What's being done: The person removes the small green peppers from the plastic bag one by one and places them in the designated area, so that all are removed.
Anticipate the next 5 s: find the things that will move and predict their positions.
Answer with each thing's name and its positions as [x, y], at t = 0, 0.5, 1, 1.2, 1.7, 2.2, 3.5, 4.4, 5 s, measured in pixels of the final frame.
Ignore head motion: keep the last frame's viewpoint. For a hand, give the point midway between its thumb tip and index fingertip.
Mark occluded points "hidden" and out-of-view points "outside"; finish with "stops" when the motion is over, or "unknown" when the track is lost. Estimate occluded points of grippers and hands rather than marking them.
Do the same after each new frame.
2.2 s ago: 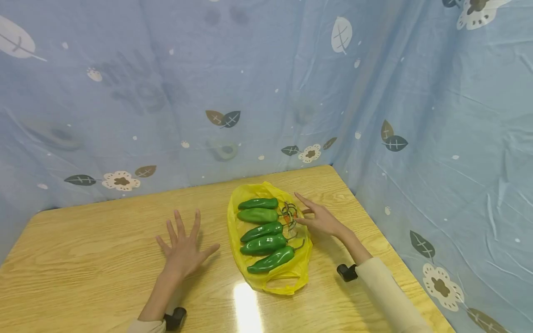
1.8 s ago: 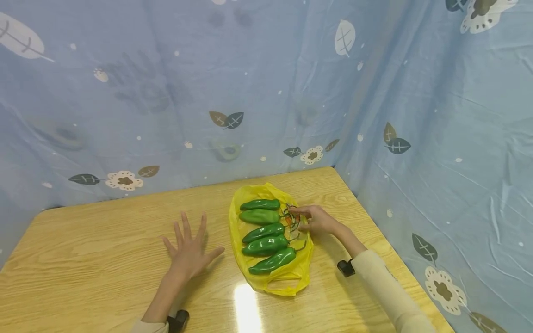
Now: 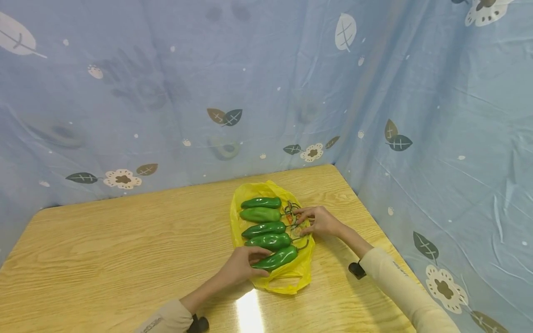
green pepper: [277, 259] [276, 259] [274, 257] [265, 251] [246, 264] [236, 277] [215, 240] [204, 211] [198, 211]
left hand: [273, 266] [275, 264] [272, 262] [263, 257] [243, 269] [233, 280] [210, 243] [200, 213] [194, 214]

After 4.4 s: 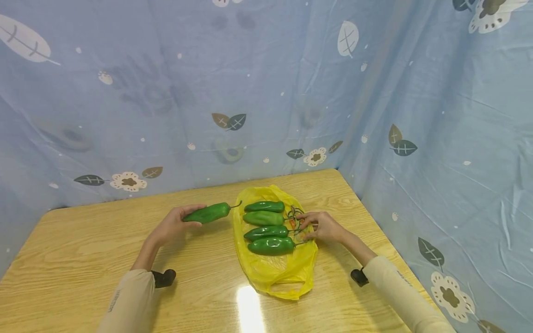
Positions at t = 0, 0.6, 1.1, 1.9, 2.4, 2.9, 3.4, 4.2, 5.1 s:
left hand: [203, 216] [198, 217] [195, 218] [191, 203] [201, 212] [213, 228] [228, 247] [248, 270] [275, 269]

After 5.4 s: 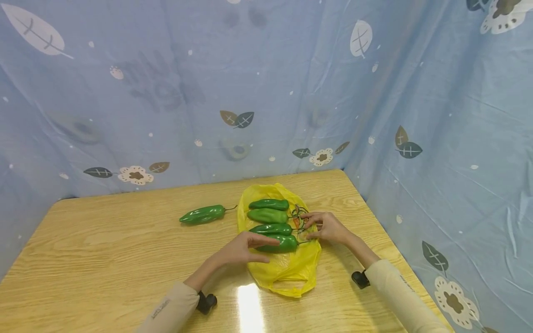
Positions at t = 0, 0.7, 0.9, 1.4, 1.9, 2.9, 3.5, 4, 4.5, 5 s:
green pepper: [276, 244] [275, 245] [275, 245] [277, 245] [277, 246] [261, 249] [258, 283] [243, 301] [228, 294] [220, 275]
left hand: [276, 254] [275, 249] [273, 246] [273, 245] [272, 246] [255, 251] [252, 287] [237, 304] [223, 298] [214, 278]

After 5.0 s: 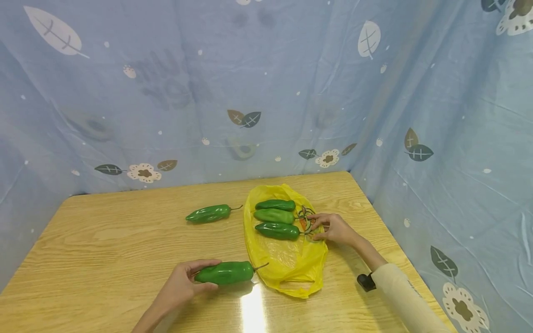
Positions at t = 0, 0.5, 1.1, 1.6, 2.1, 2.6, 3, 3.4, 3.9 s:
green pepper: [226, 273] [211, 244] [205, 234] [210, 235] stops
left hand: [220, 276] [205, 248] [198, 236] [205, 237] [204, 236] [200, 229] [196, 225] [205, 236] [218, 251]

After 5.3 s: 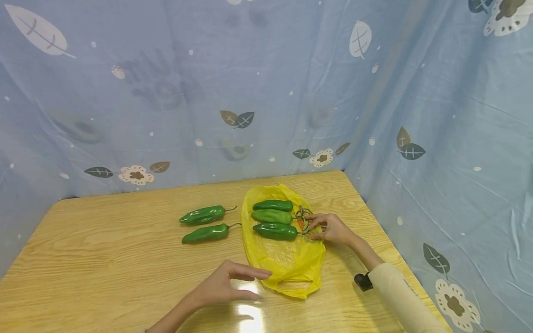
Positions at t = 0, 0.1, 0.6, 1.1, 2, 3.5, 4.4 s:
green pepper: [276, 231] [276, 231] [276, 231] [278, 230] [279, 236] [275, 224] [264, 245]
left hand: [265, 288] [268, 287] [273, 252] [275, 227] [279, 240] [274, 228] [261, 249]

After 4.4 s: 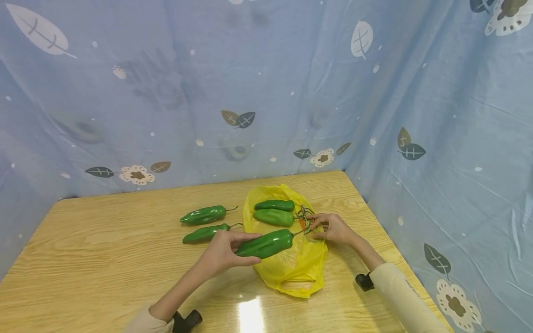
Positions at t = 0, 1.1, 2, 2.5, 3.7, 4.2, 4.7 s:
green pepper: [265, 245] [241, 292] [224, 305] [210, 274] [214, 257] stops
left hand: [262, 249] [239, 298] [222, 309] [208, 279] [211, 260] [210, 260] [207, 257]

